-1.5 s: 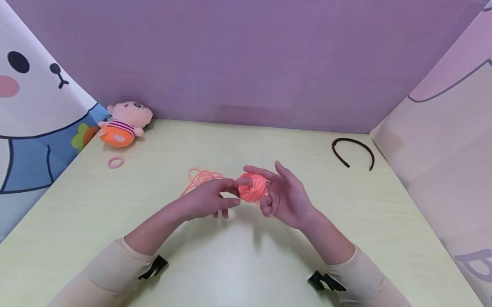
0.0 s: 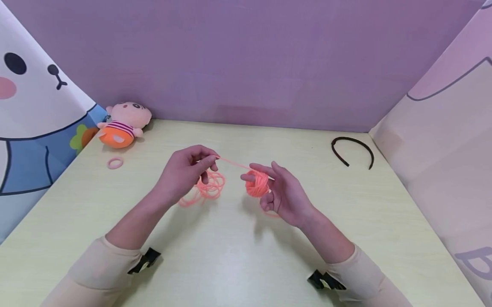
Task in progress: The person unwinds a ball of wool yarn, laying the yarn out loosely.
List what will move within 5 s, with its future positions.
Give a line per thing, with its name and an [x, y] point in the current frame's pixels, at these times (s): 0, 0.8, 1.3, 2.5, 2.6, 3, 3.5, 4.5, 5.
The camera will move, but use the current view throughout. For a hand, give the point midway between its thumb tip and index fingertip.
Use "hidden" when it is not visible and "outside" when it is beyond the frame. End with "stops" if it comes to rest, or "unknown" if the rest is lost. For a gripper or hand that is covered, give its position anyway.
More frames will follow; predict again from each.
left hand: [216, 159] [206, 153] [239, 190] [223, 170] [221, 169] [215, 167] [215, 178] [230, 192] [215, 170]

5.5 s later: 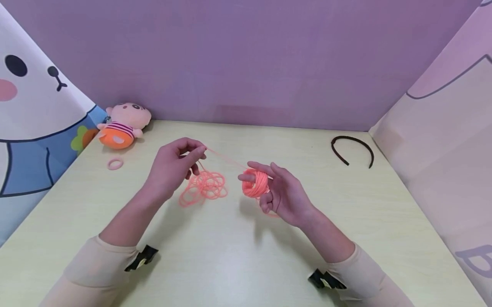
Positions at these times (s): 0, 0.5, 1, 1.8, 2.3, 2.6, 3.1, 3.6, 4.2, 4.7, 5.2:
left hand: [204, 149] [188, 137] [170, 130] [240, 194] [227, 182] [216, 166] [206, 150] [202, 145] [194, 143] [234, 184] [230, 184]

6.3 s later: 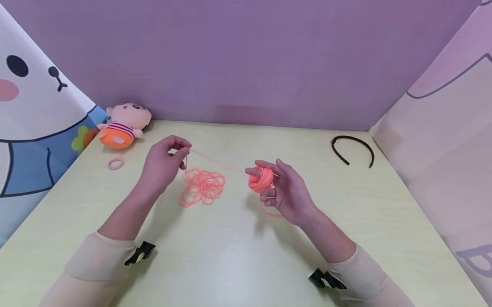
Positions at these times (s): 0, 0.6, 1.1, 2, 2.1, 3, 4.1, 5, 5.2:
coral pink ball of yarn: [261, 180] [262, 180] [266, 177] [251, 189] [252, 188] [254, 186] [260, 180] [254, 184] [255, 184]
left hand: [187, 147] [164, 130] [164, 132] [236, 187] [233, 185] [225, 174] [195, 150] [226, 178] [218, 167]
right hand: [264, 162] [263, 162] [267, 159] [253, 170] [254, 169] [255, 167] [262, 161] [258, 166] [257, 165]

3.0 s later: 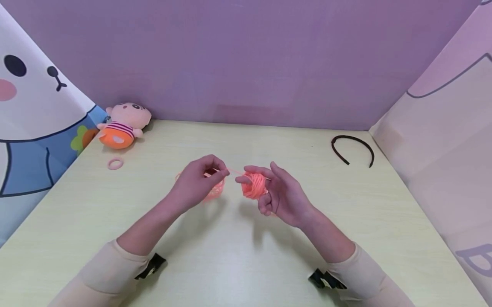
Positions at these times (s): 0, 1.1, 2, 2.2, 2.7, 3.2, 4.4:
coral pink ball of yarn: [254, 186] [260, 180] [254, 184] [255, 184] [260, 180] [261, 178] [257, 180]
left hand: [226, 174] [196, 150] [226, 178] [218, 167] [205, 154] [195, 149] [223, 178]
right hand: [255, 167] [262, 161] [258, 166] [257, 165] [262, 162] stops

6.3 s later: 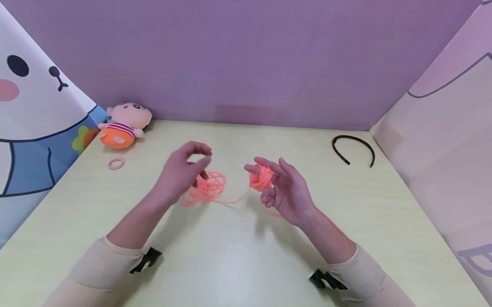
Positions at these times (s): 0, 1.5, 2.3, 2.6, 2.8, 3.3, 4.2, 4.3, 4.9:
coral pink ball of yarn: [261, 177] [256, 178] [251, 188] [256, 182] [261, 178] [262, 177] [255, 179] stops
left hand: [210, 156] [221, 175] [208, 153] [204, 150] [198, 145] [190, 143] [241, 192] [239, 190] [211, 159]
right hand: [265, 159] [262, 161] [250, 170] [256, 166] [261, 162] [265, 159] [260, 162] stops

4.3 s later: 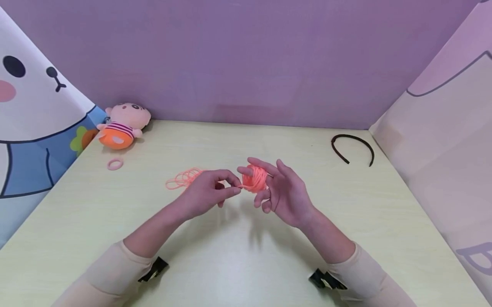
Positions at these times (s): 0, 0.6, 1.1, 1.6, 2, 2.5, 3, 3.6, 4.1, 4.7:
coral pink ball of yarn: [254, 179] [254, 180] [252, 187] [260, 179] [265, 173] [257, 176] [252, 181] [256, 179] [262, 173] [255, 177]
left hand: [239, 190] [210, 159] [201, 147] [193, 140] [179, 135] [226, 173] [236, 187] [213, 159] [187, 142] [230, 177]
right hand: [260, 162] [259, 162] [251, 170] [261, 162] [269, 158] [263, 159] [259, 163] [260, 161] [268, 156] [262, 159]

